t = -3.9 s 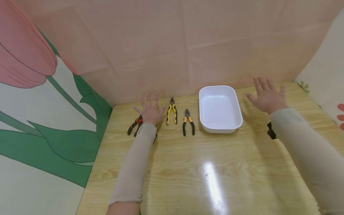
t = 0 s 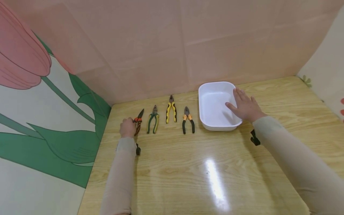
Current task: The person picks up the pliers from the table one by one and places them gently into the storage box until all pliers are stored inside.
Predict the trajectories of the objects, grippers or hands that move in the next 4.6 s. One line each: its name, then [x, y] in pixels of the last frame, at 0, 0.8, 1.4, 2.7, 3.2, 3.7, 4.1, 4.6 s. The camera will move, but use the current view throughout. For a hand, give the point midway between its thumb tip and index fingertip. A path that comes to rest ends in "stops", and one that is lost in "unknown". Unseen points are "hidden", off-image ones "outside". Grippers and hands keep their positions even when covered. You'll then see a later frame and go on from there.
black and red-orange needle-nose pliers: [138, 121] [138, 121] [137, 121] [136, 121] [135, 119] [137, 115] [140, 113] [146, 109]
left hand: [140, 123] [140, 123] [143, 124] [141, 123] [140, 121] [142, 117] [145, 115] [151, 113]

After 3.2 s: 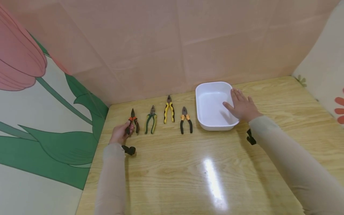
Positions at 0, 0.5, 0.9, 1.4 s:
black and red-orange needle-nose pliers: [133, 119] [135, 115] [138, 113] [144, 109]
left hand: [137, 122] [140, 117] [143, 116] [149, 113]

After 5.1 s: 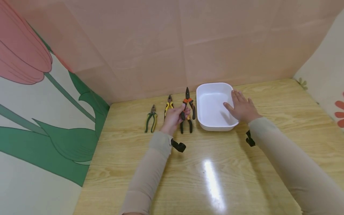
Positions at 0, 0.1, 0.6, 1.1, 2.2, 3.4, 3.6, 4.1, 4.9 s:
black and red-orange needle-nose pliers: [188, 102] [189, 102] [196, 102] [203, 101] [211, 100] [222, 102] [222, 103] [224, 105] [226, 108]
left hand: [193, 105] [194, 105] [201, 105] [208, 105] [217, 104] [228, 107] [228, 107] [230, 110] [232, 114]

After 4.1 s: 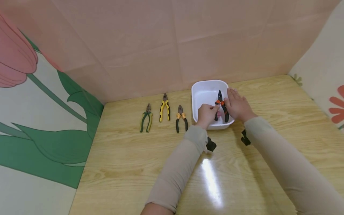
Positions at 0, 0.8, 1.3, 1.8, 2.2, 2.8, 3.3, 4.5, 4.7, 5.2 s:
black and red-orange needle-nose pliers: [220, 103] [222, 107] [222, 108] stops
left hand: [226, 108] [228, 112] [228, 113] [227, 113] [227, 113] [225, 114] [224, 115] [225, 113] [225, 113] [225, 109]

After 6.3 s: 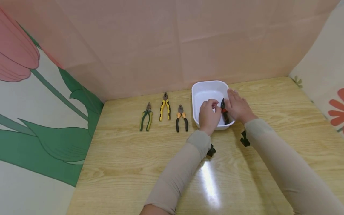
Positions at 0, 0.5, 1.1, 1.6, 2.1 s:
left hand: [225, 104] [220, 102] [209, 100] [205, 101] [197, 101]

